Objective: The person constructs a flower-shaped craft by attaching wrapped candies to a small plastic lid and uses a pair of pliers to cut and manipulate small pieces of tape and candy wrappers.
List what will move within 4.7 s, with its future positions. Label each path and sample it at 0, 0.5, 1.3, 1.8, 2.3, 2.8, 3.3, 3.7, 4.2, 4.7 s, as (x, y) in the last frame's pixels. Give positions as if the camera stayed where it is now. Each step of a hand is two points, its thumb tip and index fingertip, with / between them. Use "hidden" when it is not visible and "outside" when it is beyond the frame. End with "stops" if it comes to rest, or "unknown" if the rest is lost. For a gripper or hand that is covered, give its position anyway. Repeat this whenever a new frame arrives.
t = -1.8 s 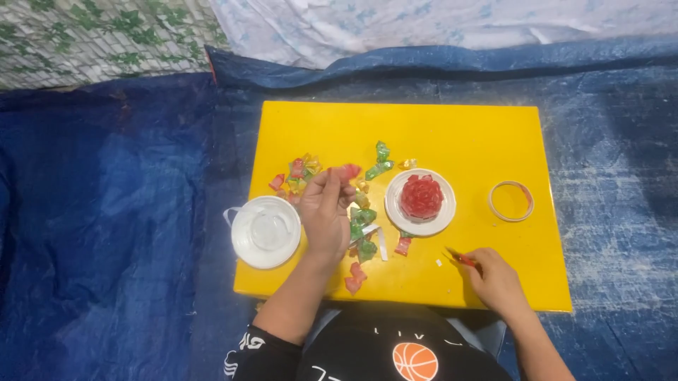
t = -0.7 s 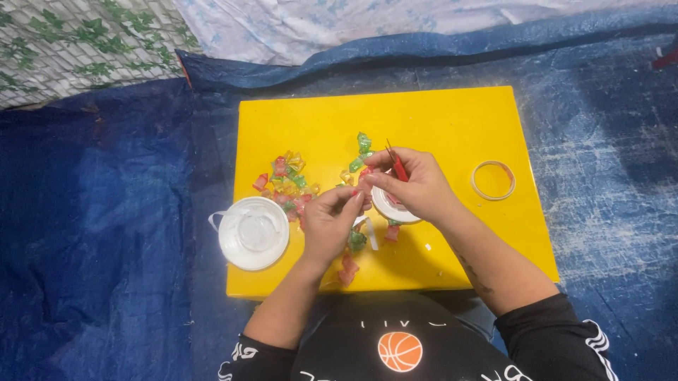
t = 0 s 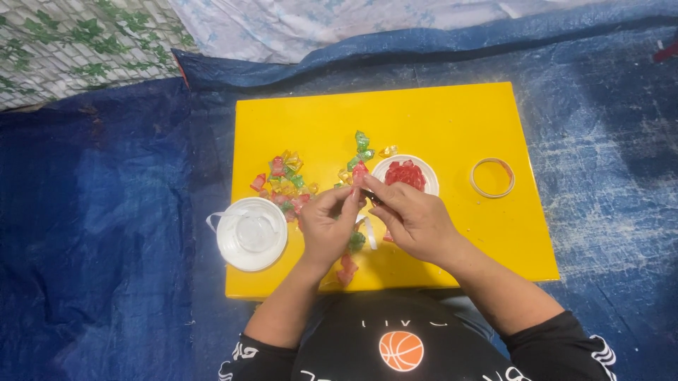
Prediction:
red-handled snips: (377, 199) (381, 191) (385, 200) (384, 193) (401, 198) (412, 206) (402, 214) (396, 216) (403, 212) (430, 199)
red wrapped candy: (358, 175) (359, 177) (362, 181) (364, 182) (371, 192) (371, 201) (364, 195) (370, 193) stops
left hand: (360, 191)/(363, 186) (361, 194)/(369, 194) (362, 195)/(366, 197) (362, 198)/(370, 202) (370, 205)/(374, 210) (371, 205)/(369, 208) (370, 196)/(375, 188) (372, 196)/(375, 189) (384, 199)/(382, 187) (373, 193)/(374, 181)
right hand: (377, 210)/(364, 178) (381, 208)/(362, 185) (384, 211)/(368, 174) (382, 213)/(363, 192) (389, 210)/(393, 153) (376, 205)/(376, 190) (387, 200)/(376, 192) (399, 196)/(377, 195) (392, 190)/(381, 194) (405, 192)/(389, 196)

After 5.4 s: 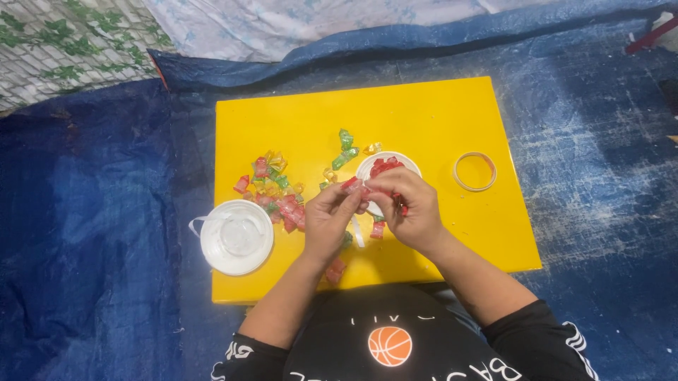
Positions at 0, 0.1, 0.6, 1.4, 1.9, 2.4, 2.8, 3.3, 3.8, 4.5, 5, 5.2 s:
red-handled snips: (402, 204) (401, 205) (400, 213) (401, 205) (392, 211) (418, 214) (437, 210) (459, 208) (442, 221) (443, 221) (450, 221) (450, 221)
red wrapped candy: (354, 187) (354, 187) (344, 182) (366, 191) (359, 199) (265, 164) (298, 170) (301, 170) (300, 168) (320, 187) (384, 231) (385, 237)
left hand: (358, 194)/(363, 185) (360, 193)/(364, 186) (342, 182)/(351, 181) (360, 199)/(367, 186) (352, 192)/(357, 195) (255, 165)/(260, 172) (292, 167)/(299, 168) (292, 172)/(293, 165) (294, 174)/(294, 161) (331, 184)/(329, 175) (385, 238)/(384, 235) (384, 242)/(382, 239)
right hand: (371, 190)/(368, 186) (368, 193)/(366, 188) (378, 194)/(376, 205) (370, 186)/(367, 189) (363, 198)/(364, 201) (394, 201)/(393, 210) (412, 199)/(415, 207) (437, 204)/(458, 185) (429, 223)/(437, 208) (425, 223)/(427, 216) (385, 239)/(387, 230) (386, 241)/(386, 240)

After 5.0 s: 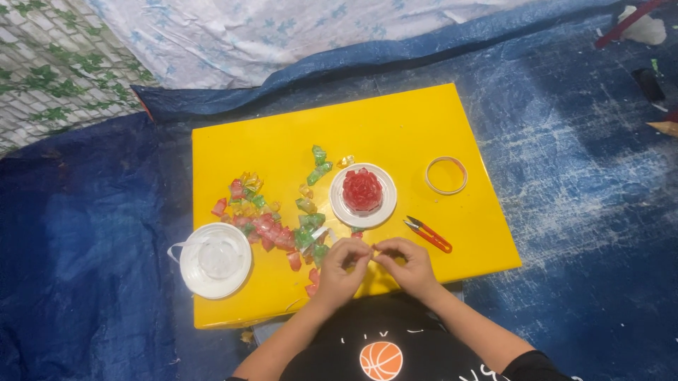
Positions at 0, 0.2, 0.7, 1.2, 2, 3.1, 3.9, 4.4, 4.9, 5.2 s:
red wrapped candy: (372, 250) (373, 255) (367, 261) (370, 258) (350, 250) (360, 226) (364, 253) (364, 229) (372, 225) (374, 225)
left hand: (373, 257)/(371, 253) (372, 261)/(370, 258) (376, 259)/(374, 258) (379, 261)/(374, 251) (345, 242)/(349, 246) (372, 235)/(367, 215) (364, 264)/(371, 249) (372, 245)/(369, 218) (371, 237)/(368, 203) (375, 233)/(372, 209)
right hand: (373, 257)/(375, 247) (375, 259)/(375, 258) (366, 270)/(378, 258) (374, 261)/(372, 258) (371, 260)/(374, 263) (368, 222)/(365, 221) (372, 257)/(375, 262) (370, 228)/(369, 214) (368, 232)/(370, 219) (372, 229)/(375, 219)

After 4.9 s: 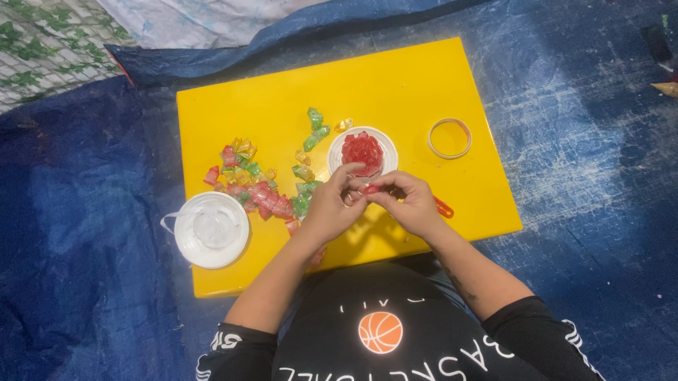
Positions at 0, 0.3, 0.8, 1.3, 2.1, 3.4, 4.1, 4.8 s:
red wrapped candy: (370, 189) (372, 189) (387, 178) (369, 179) stops
left hand: (369, 201)/(365, 166) (373, 197)/(369, 172) (352, 192)/(341, 146) (361, 187)/(353, 131) (365, 188)/(358, 137) stops
right hand: (366, 197)/(368, 183) (369, 193)/(372, 182) (386, 177)/(389, 170) (365, 183)/(366, 178) (365, 184)/(365, 181) (368, 187)/(375, 178) (369, 180)/(380, 169) (368, 181)/(382, 172)

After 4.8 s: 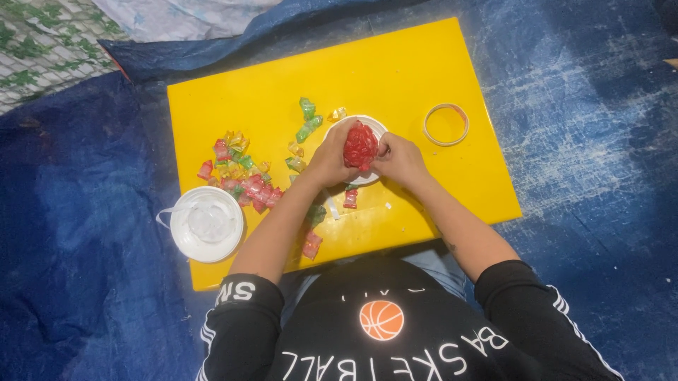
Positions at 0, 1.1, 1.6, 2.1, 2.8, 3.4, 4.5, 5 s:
red wrapped candy: (351, 198) (351, 198) (351, 198) (356, 185) (340, 192) (318, 170) (343, 186) (372, 166)
red candy flower on white plastic base: (360, 147) (353, 145) (336, 134) (336, 134) (336, 134) (336, 134) (336, 134) (339, 145)
left hand: (362, 173)/(358, 120) (357, 174)/(348, 116) (319, 194)/(307, 171) (324, 205)/(312, 177) (341, 206)/(338, 190) (326, 182)/(322, 167) (349, 199)/(339, 169) (351, 175)/(335, 119)
right hand: (368, 167)/(381, 157) (385, 162)/(383, 161) (359, 198)/(359, 193) (356, 204)/(354, 196) (339, 200)/(343, 185) (338, 178)/(341, 142) (351, 190)/(353, 183) (375, 168)/(374, 165)

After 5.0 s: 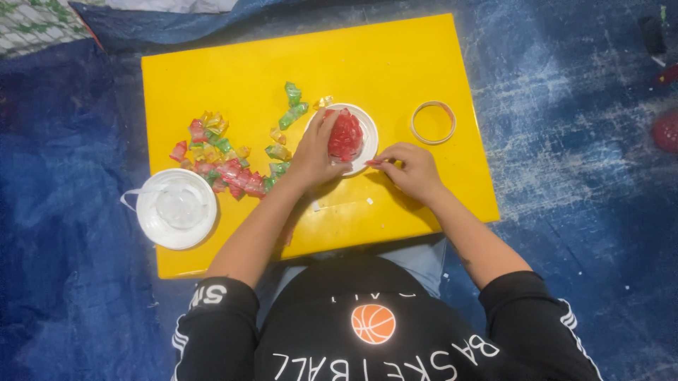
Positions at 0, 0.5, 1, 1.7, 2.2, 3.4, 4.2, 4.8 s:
red wrapped candy: (374, 162) (357, 161) (355, 162) (354, 165) (356, 163) (353, 165) hidden hidden
red candy flower on white plastic base: (343, 138) (344, 143) (344, 144) (344, 145) (346, 145) (342, 153) (339, 158) (336, 148)
left hand: (349, 170)/(338, 110) (348, 171)/(346, 116) (345, 173)/(346, 119) (346, 173)/(347, 119) (349, 171)/(349, 120) (350, 173)/(336, 118) (342, 176)/(334, 119) (333, 165)/(332, 112)
right hand: (375, 164)/(375, 162) (362, 160)/(361, 158) (357, 161)/(357, 159) (356, 160)/(358, 160) (357, 156)/(364, 158) (360, 158)/(377, 137) (365, 163)/(381, 136) (349, 180)/(348, 176)

